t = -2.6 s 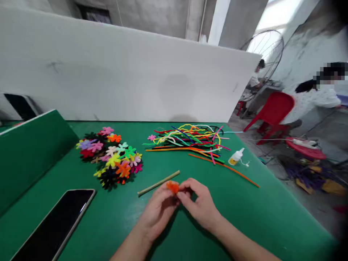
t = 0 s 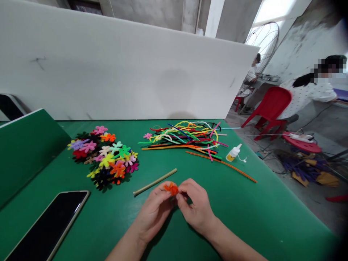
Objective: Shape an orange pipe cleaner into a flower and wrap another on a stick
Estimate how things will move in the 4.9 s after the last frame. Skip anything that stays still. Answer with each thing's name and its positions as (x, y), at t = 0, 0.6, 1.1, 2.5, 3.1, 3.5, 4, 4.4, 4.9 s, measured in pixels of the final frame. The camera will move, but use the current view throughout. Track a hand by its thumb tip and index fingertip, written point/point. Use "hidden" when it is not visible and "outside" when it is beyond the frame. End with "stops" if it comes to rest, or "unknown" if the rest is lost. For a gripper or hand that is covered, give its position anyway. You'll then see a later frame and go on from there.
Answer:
orange pipe cleaner flower: (172, 188) (171, 191) (174, 196) (173, 187) (173, 188) (174, 189) (173, 189) (173, 191) (171, 196)
left hand: (174, 191)/(177, 189) (174, 192)/(174, 190) (177, 197)/(177, 198) (170, 190)/(174, 189) (170, 192)/(173, 190) (171, 192)/(173, 191) (169, 191)/(172, 191) (174, 191)/(176, 188) (176, 197)/(176, 199)
right hand: (179, 194)/(175, 198) (182, 191)/(175, 191) (182, 193)/(176, 194) (179, 197)/(180, 191) (181, 195)/(179, 201) (181, 195)/(181, 202) (180, 198)/(179, 204) (185, 191)/(180, 193) (179, 197)/(179, 198)

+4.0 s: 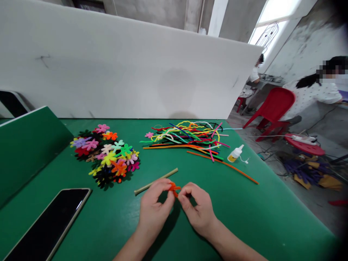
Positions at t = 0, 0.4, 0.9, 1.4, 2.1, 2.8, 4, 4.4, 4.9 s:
orange pipe cleaner flower: (175, 188) (174, 190) (173, 195) (172, 195) (174, 195) (173, 194) (175, 190) stops
left hand: (170, 191)/(173, 190) (176, 190)/(177, 188) (177, 196)/(177, 199) (176, 196)/(175, 201) (176, 197)/(178, 197) (175, 196)/(177, 197) (178, 192)/(179, 193) (177, 192)/(180, 194) (177, 193)/(180, 198)
right hand: (182, 197)/(180, 204) (186, 191)/(182, 193) (180, 197)/(181, 198) (179, 199)/(181, 203) (182, 196)/(182, 200) (185, 186)/(181, 189) (180, 197)/(178, 191) (179, 198)/(176, 191) (182, 192)/(181, 197)

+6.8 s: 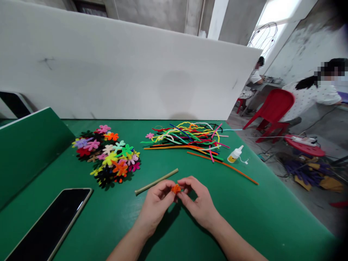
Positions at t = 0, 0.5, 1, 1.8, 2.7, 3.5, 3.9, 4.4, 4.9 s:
orange pipe cleaner flower: (176, 188) (177, 191) (176, 188) (181, 199) (182, 198) (177, 192) (184, 193) (183, 192) (181, 192)
left hand: (178, 191)/(180, 191) (179, 194)/(180, 192) (179, 191)/(179, 190) (185, 200)/(184, 203) (184, 201)/(183, 203) (176, 194)/(177, 198) (179, 197)/(184, 198) (182, 194)/(185, 195) (182, 192)/(182, 192)
right hand: (180, 194)/(177, 186) (181, 194)/(180, 194) (182, 192)/(180, 195) (182, 190)/(181, 195) (184, 191)/(180, 192) (184, 193)/(180, 193) (185, 186)/(185, 192) (184, 186)/(185, 193) (182, 188)/(185, 194)

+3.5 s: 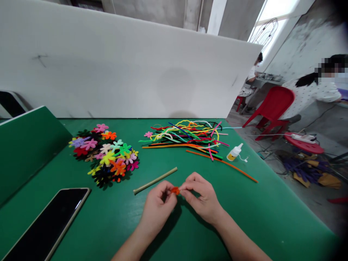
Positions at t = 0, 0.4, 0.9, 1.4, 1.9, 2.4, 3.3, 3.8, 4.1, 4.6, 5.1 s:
orange pipe cleaner flower: (175, 191) (182, 192) (181, 191) (179, 191) (178, 190) (179, 191) (177, 194) (175, 190) (175, 189) (176, 192) (174, 187)
left hand: (175, 193)/(176, 197) (177, 196)/(182, 197) (181, 193)/(184, 194) (180, 191)/(181, 191) (180, 191)/(179, 191) (180, 192)/(179, 192) (179, 192)/(178, 192) (177, 190)/(176, 190) (177, 189)/(176, 191) (178, 191)/(177, 190) (176, 187)/(175, 186)
right hand: (183, 192)/(178, 192) (183, 185)/(183, 190) (182, 185)/(183, 191) (181, 187)/(183, 193) (181, 189)/(185, 195) (181, 189)/(184, 194) (179, 193)/(182, 197) (178, 191)/(181, 194) (179, 190)/(181, 193) (179, 190)/(182, 195) (179, 189)/(179, 189)

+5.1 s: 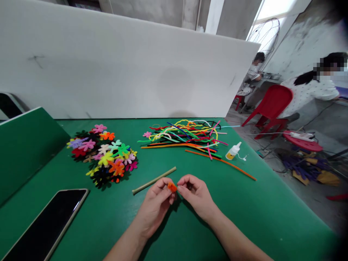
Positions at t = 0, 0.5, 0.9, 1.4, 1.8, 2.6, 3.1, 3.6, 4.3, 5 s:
left hand: (174, 187)/(173, 186) (175, 189)/(175, 188) (175, 191)/(178, 189) (173, 193)/(176, 194) (175, 192)/(175, 193) (175, 185)/(175, 193) (173, 183)/(171, 196) (174, 184)/(172, 193) (175, 183)/(175, 190) (176, 189)/(174, 190)

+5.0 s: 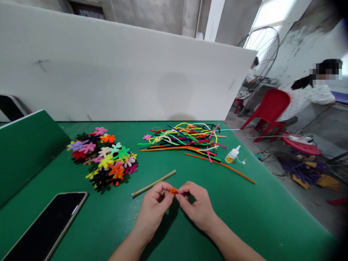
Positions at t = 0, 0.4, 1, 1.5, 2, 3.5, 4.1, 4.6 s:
orange pipe cleaner flower: (174, 191) (174, 191) (175, 196) (176, 199) (176, 196) (173, 190) stops
left hand: (176, 192)/(174, 193) (175, 193)/(175, 190) (178, 195)/(177, 194) (178, 199)/(178, 199) (178, 197)/(178, 199) (176, 192)/(175, 194) (176, 193)/(174, 197) (175, 193)/(169, 199)
right hand: (179, 196)/(177, 198) (180, 199)/(175, 199) (179, 196)/(179, 194) (180, 200)/(181, 202) (181, 195)/(175, 196) (182, 189)/(177, 182) (180, 192)/(177, 197) (177, 198)/(174, 197)

